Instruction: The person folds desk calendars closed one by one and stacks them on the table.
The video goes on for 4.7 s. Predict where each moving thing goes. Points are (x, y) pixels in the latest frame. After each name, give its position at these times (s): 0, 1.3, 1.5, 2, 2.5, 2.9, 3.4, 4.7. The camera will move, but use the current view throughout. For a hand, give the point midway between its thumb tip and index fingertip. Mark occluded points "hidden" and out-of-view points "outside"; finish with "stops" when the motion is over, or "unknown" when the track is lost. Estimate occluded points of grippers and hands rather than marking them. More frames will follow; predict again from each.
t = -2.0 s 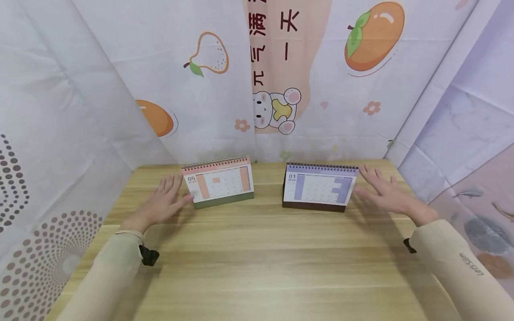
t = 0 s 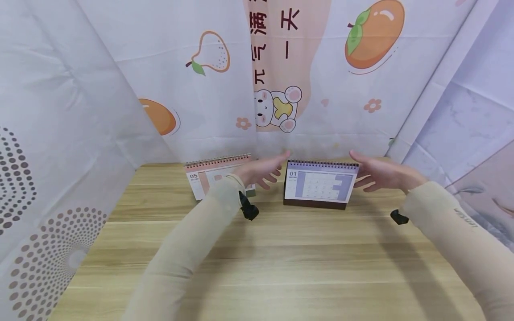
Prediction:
left hand: (285, 159) (294, 163) stops

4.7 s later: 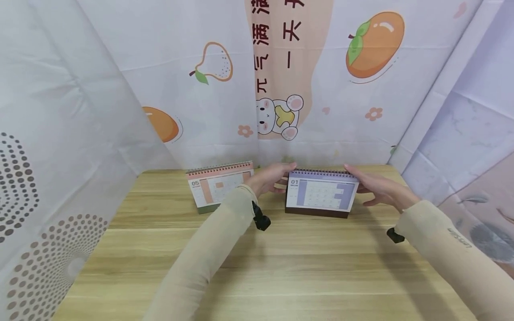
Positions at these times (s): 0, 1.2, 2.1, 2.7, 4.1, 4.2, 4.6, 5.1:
brown 2027 desk calendar: (321, 193) (322, 192) (322, 188) (322, 186) (322, 181) stops
left hand: (297, 168) (291, 164) (293, 157) (293, 156) (292, 154) (292, 154) (295, 161) (296, 163)
right hand: (346, 174) (346, 175) (346, 168) stops

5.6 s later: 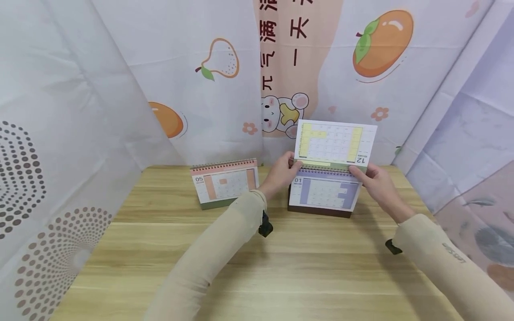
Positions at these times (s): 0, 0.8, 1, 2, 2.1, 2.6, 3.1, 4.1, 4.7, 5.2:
brown 2027 desk calendar: (327, 178) (328, 178) (328, 179) (328, 179) (329, 180) (329, 181) (328, 180) (326, 183) (324, 189) (326, 189)
right hand: (350, 166) (351, 166) (350, 165) (352, 166) (353, 167) (353, 168) (354, 168) (355, 173) (362, 174) (365, 179)

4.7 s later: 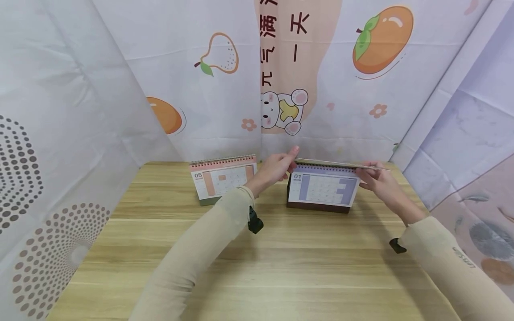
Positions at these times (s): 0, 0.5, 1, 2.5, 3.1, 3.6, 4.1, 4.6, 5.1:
left hand: (297, 159) (297, 163) (296, 173) (292, 181) (293, 181) (294, 181) (296, 187) (292, 202) (290, 206)
right hand: (361, 170) (364, 176) (368, 178) (355, 192) (351, 190) (349, 189) (348, 195) (344, 208) (343, 211)

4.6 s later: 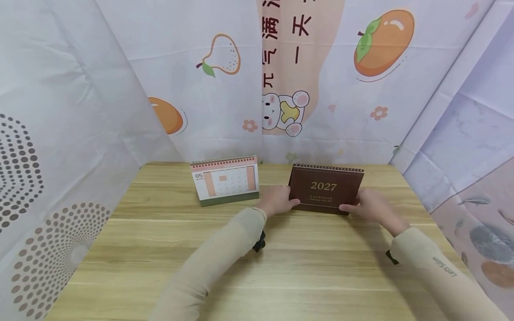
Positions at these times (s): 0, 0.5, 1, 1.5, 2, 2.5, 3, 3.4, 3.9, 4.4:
brown 2027 desk calendar: (324, 189) (324, 189) (324, 187) (324, 182) (313, 187) (306, 188) (298, 187) (297, 186) (293, 187) (292, 189)
left hand: (293, 203) (290, 208) (290, 203) (287, 201) (277, 200) (269, 209) (262, 207) (259, 207) (256, 204) (257, 198)
right hand: (344, 209) (344, 212) (346, 210) (346, 206) (338, 212) (330, 215) (323, 206) (324, 209) (327, 208) (324, 200)

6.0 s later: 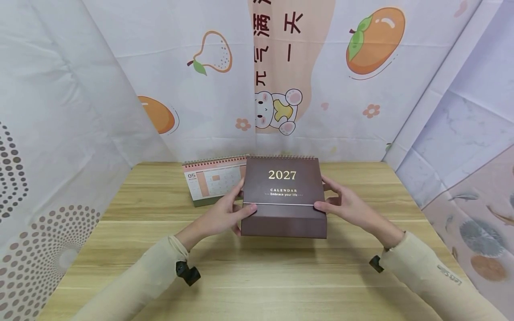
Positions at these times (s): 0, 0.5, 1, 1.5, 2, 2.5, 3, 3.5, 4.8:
brown 2027 desk calendar: (284, 194) (282, 199) (283, 199) (286, 204) stops
left hand: (251, 191) (249, 194) (250, 193) (253, 197) (255, 201) (255, 200) (257, 205) (261, 211) (264, 219)
right hand: (315, 191) (312, 192) (312, 191) (314, 195) (314, 199) (313, 200) (312, 203) (312, 209) (308, 213)

